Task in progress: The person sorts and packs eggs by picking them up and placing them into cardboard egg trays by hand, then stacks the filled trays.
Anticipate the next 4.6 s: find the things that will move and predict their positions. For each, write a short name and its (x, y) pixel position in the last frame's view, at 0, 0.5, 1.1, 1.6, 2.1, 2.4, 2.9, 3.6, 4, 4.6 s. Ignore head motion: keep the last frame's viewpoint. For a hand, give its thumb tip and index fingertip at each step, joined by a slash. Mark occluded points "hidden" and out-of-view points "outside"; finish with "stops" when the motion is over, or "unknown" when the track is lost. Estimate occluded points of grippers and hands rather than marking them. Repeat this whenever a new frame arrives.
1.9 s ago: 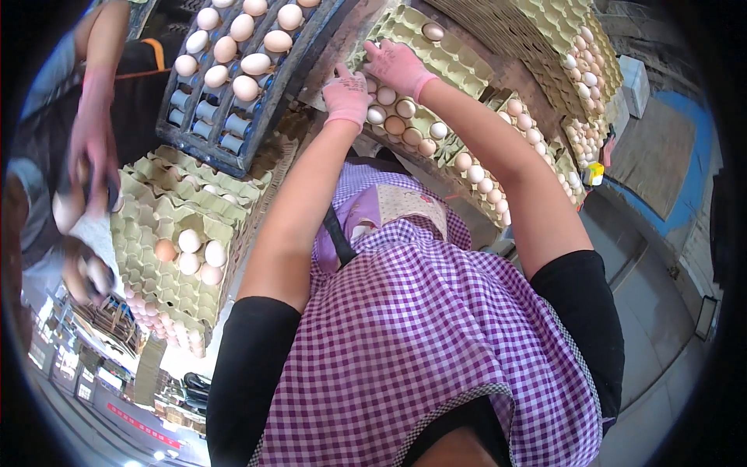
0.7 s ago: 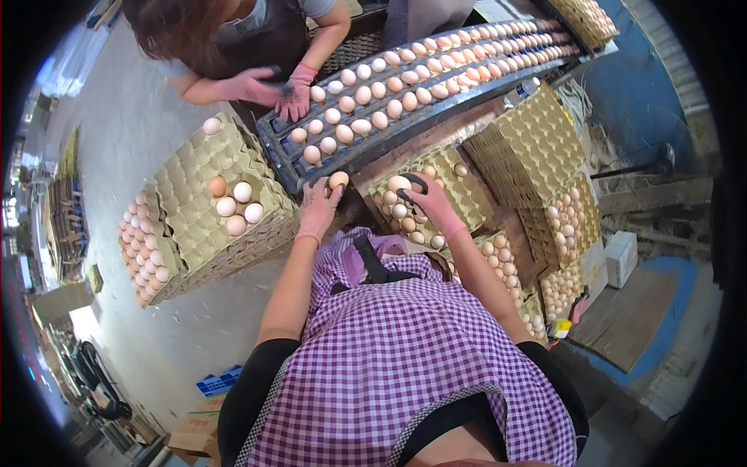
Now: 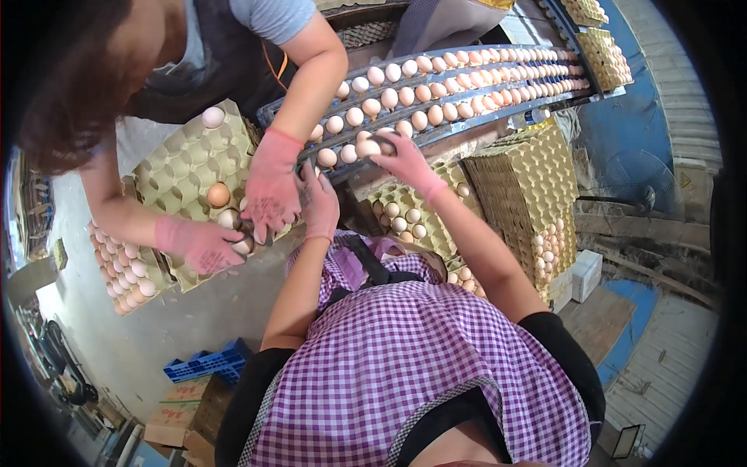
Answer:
cream egg: (368, 148) (392, 166) (340, 183) (302, 177) hidden hidden hidden hidden hidden hidden
tan egg: hidden hidden hidden hidden hidden hidden (407, 235) (400, 223) (396, 214) hidden
white egg: (413, 216) (413, 216) (413, 216) (413, 216) (413, 216) (413, 216) (413, 216) (413, 216) (413, 216) (452, 240)
left hand: (320, 173)/(304, 162) (303, 130)/(289, 123) (324, 192)/(301, 180) (321, 235)/(314, 222) (341, 197)/(325, 176) (293, 174)/(271, 158) (332, 176)/(316, 152) (391, 238)/(400, 234) (385, 208)/(391, 209) (397, 214)/(405, 204)
right hand: (371, 159)/(376, 135) (400, 175)/(403, 158) (352, 194)/(353, 170) (294, 157)/(288, 151) (337, 177)/(335, 164) (406, 227)/(408, 212) (433, 261)/(438, 255) (425, 254)/(434, 249) (439, 239)/(434, 235) (453, 240)/(448, 231)

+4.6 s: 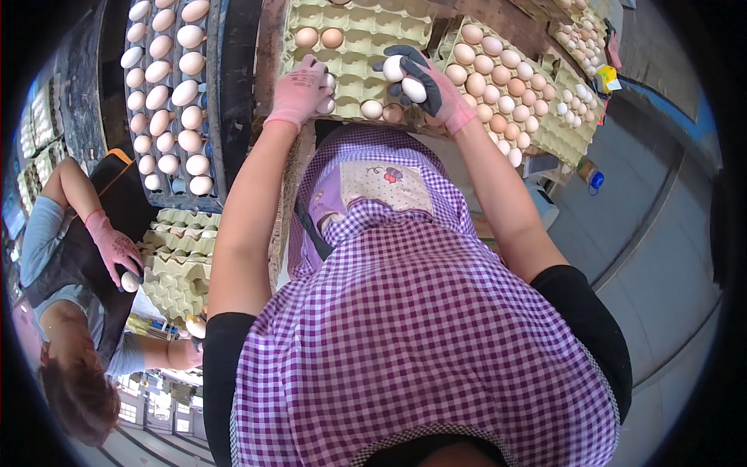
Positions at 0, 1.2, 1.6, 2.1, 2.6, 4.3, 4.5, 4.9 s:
brown egg: (333, 37) (333, 37) (333, 37) (333, 37) (333, 37) (406, 73) (362, 76) (165, 164)
white egg: (413, 89) (390, 92) (369, 98) hidden hidden hidden hidden hidden
white egg: (394, 68) (368, 60) (336, 82) (208, 188) hidden hidden hidden hidden
white egg: (328, 81) (302, 100) (186, 168) hidden hidden hidden hidden hidden
white egg: hidden (331, 103) (331, 103) hidden hidden (319, 102) (313, 107) (137, 187)
left hand: (325, 91)/(321, 73) (309, 109)/(291, 92) (201, 161)/(181, 166) (158, 174)/(160, 174) (142, 157)/(147, 151) (322, 114)/(315, 99) (324, 107)/(311, 95) (144, 170)/(130, 177)
right hand: (399, 65)/(386, 57) (381, 60)/(366, 64) (343, 76)/(338, 74) (223, 185)/(206, 175) (216, 196)/(208, 197) (385, 77)/(381, 54) (357, 72)/(348, 63) (171, 179)/(150, 160)

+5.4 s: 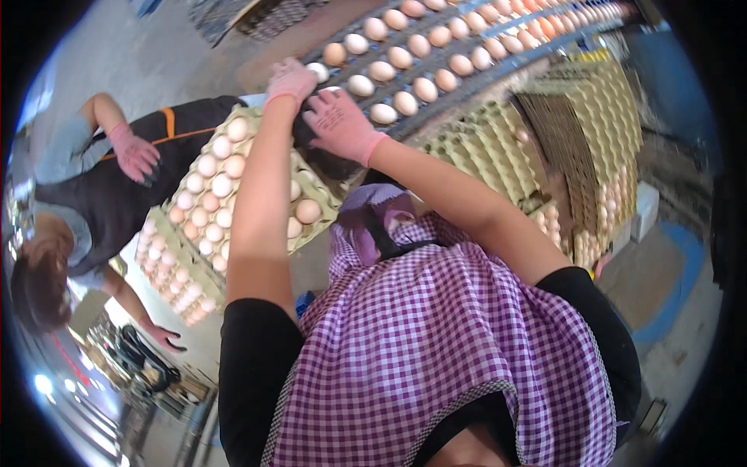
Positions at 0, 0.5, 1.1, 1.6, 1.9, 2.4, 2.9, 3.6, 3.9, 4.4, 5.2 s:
nearly empty cardboard egg tray: (479, 152) (482, 166) (496, 159) (397, 28) outside outside outside outside outside outside hidden
left hand: (307, 72)/(286, 64) (450, 160)/(441, 136) (451, 149)/(437, 123) (342, 73)/(330, 68) (300, 6)/(301, 11) outside (448, 61)/(446, 50) (434, 178)/(430, 172) (425, 132)/(420, 133) (460, 124)/(448, 121) (426, 181)/(420, 166)
right hand: (317, 144)/(315, 119) (506, 199)/(505, 197) (497, 205)/(505, 194) (528, 166)/(530, 147) (529, 158)/(530, 145) (511, 226)/(524, 219) (486, 233)/(484, 226) (480, 152)/(487, 142) (477, 177)/(490, 180) (463, 191)/(465, 196) (491, 182)/(487, 185)

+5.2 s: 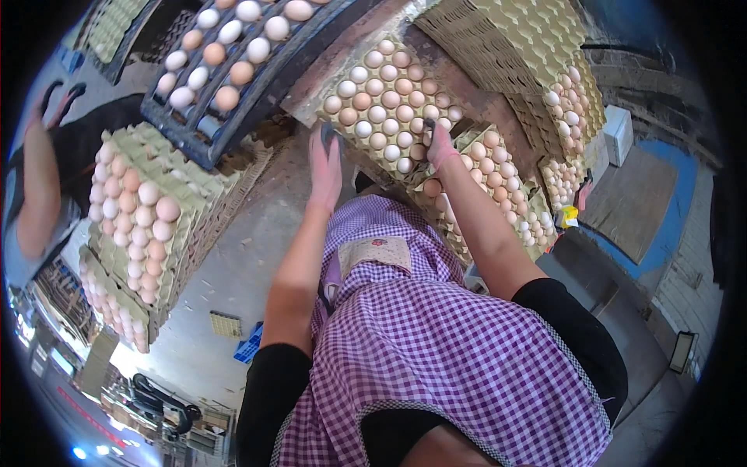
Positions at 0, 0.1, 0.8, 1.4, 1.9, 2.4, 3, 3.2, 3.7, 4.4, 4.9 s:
stack of filled egg trays: (114, 306) (114, 306) (114, 306) (114, 306) (114, 306) (114, 306) (114, 306) (114, 306) (114, 306) (147, 288) (155, 279)
pale egg: hidden hidden (444, 95) (517, 140) (556, 180) hidden hidden hidden hidden hidden hidden
left hand: (336, 139)/(325, 124) (321, 179)/(310, 165) (283, 298)/(283, 294) (260, 231)/(262, 230) (282, 191)/(282, 189) (281, 219)/(273, 219) (319, 229)/(312, 226) (303, 250)/(299, 242) (286, 353)/(287, 338) (182, 319)/(180, 292) (159, 302)/(162, 278)
right hand: (425, 119)/(422, 125) (427, 115)/(424, 121) (441, 96)/(450, 92) (530, 149)/(516, 135) (558, 178)/(557, 174) (554, 138)/(559, 138) (586, 150)/(591, 148) (544, 110)/(551, 91) (212, 317)/(195, 305) (85, 256)/(90, 239) (89, 254)/(98, 237)

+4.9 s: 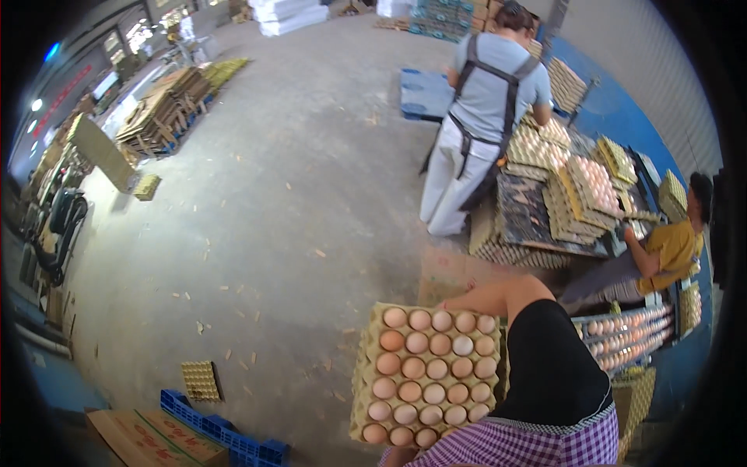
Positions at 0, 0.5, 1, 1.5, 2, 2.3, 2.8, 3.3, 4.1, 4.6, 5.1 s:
stack of filled egg trays: (430, 376) (428, 399) outside outside (611, 444) (603, 447) (585, 442) (614, 431) stops
left hand: (376, 375)/(395, 367) (358, 393)/(376, 383) (384, 464)/(398, 456) outside (579, 433)/(576, 433) (583, 431)/(581, 432) (570, 431)/(565, 434) (604, 403)/(601, 397) (636, 394)/(637, 394) stops
right hand: (410, 273)/(411, 275) (438, 269)/(428, 265) (573, 466)/(552, 447) unknown

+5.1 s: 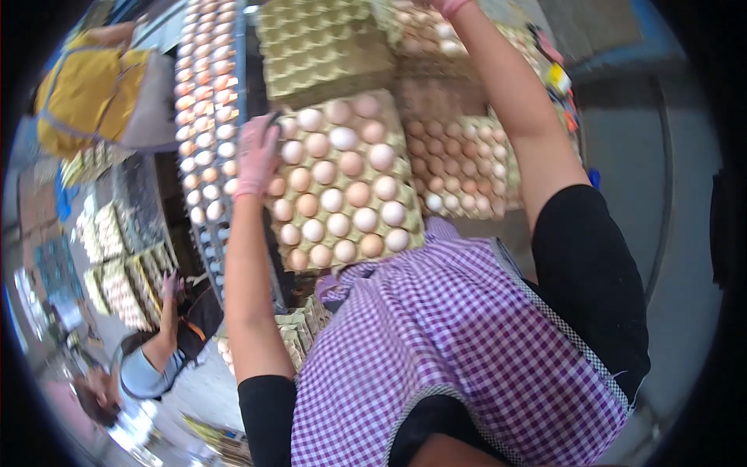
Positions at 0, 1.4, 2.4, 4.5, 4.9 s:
pale pink egg: (366, 106) (362, 109) (340, 104) (466, 129) (440, 139)
pinkish brown egg: hidden (268, 132) (280, 156) (443, 160) (424, 138)
left hand: (273, 128)/(272, 115) (252, 120)/(243, 99) (280, 159)/(272, 142) (431, 172)/(420, 142) (419, 139)/(412, 124)
right hand: outside (346, 119)/(339, 90) (330, 104)/(320, 94) (462, 133)/(469, 113) (451, 149)/(456, 133)

